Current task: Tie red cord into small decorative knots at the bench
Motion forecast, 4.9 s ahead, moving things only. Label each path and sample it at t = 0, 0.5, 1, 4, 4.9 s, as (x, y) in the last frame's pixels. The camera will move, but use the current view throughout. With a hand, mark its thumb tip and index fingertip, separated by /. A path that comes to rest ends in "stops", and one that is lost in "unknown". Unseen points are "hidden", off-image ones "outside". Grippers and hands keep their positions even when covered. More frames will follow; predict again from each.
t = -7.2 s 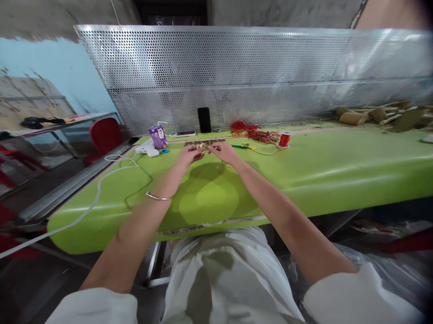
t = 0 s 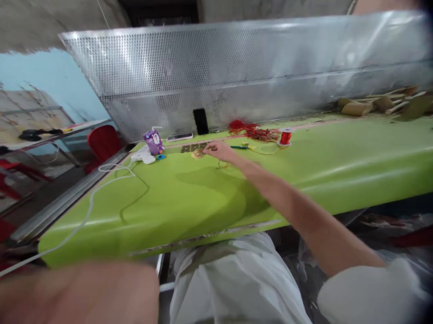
brass coin charm tied with red cord: (199, 153) (215, 148) (218, 170) (205, 157) (213, 154)
right hand: (204, 150)/(203, 151) (219, 146)/(220, 149) (221, 166)/(221, 173) (210, 153)/(209, 156) (218, 150)/(219, 151)

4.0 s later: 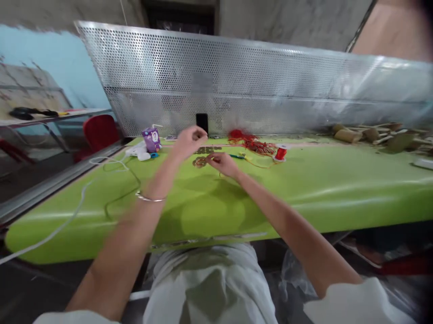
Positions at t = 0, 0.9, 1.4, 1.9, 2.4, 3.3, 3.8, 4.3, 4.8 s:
brass coin charm tied with red cord: (201, 162) (209, 160) (211, 162) (210, 162) (211, 163) (210, 162) (204, 159) (207, 161) (210, 163)
right hand: (206, 159)/(205, 161) (214, 157)/(215, 158) (217, 157)/(217, 158) (216, 159)/(216, 161) (219, 156)/(218, 156) (218, 159)/(217, 157) (235, 150)/(234, 151) (228, 146)/(232, 146) (217, 159)/(220, 158)

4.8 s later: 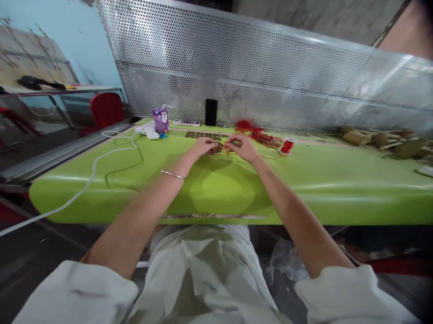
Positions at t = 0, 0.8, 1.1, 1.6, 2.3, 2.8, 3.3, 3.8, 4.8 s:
right hand: (225, 144)/(227, 144) (223, 147)/(225, 146) (223, 148)/(224, 147) (222, 150)/(224, 150) (226, 148)/(224, 141) (246, 138)/(245, 137) (259, 141)/(253, 140) (223, 147)/(219, 140) (226, 143)/(223, 142)

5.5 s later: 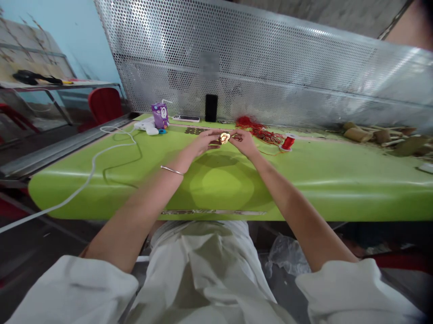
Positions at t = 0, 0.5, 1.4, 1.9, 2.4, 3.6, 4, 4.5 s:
brass coin charm tied with red cord: (223, 139) (223, 139) (225, 139) (226, 141) (228, 142) (223, 148) stops
left hand: (223, 138)/(225, 134) (222, 137)/(224, 136) (225, 146)/(231, 136) (226, 141)/(226, 141) (228, 143)/(230, 143) (229, 144)/(224, 143) (226, 146)/(226, 144) (228, 146)/(227, 150)

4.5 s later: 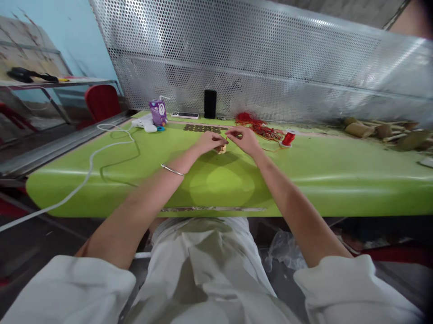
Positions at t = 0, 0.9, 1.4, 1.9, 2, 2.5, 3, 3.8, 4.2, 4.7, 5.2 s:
brass coin charm tied with red cord: (221, 148) (218, 143) (218, 143) (218, 144) (219, 144) (220, 143) stops
left hand: (227, 143)/(226, 147) (224, 135)/(222, 141) (221, 135)/(221, 140) (222, 136)/(223, 140) (223, 136)/(223, 140) (224, 136)/(225, 140) (225, 130)/(225, 135) (220, 131)/(217, 133) (224, 132)/(221, 135) stops
right hand: (228, 135)/(225, 134) (225, 135)/(223, 139) (221, 140)/(220, 141) (221, 142)/(220, 142) (222, 142)/(221, 141) (223, 140)/(223, 140) (222, 133)/(221, 133) (220, 135)/(219, 134) (222, 135)/(223, 135) (223, 135)/(223, 132) (222, 134)/(220, 136)

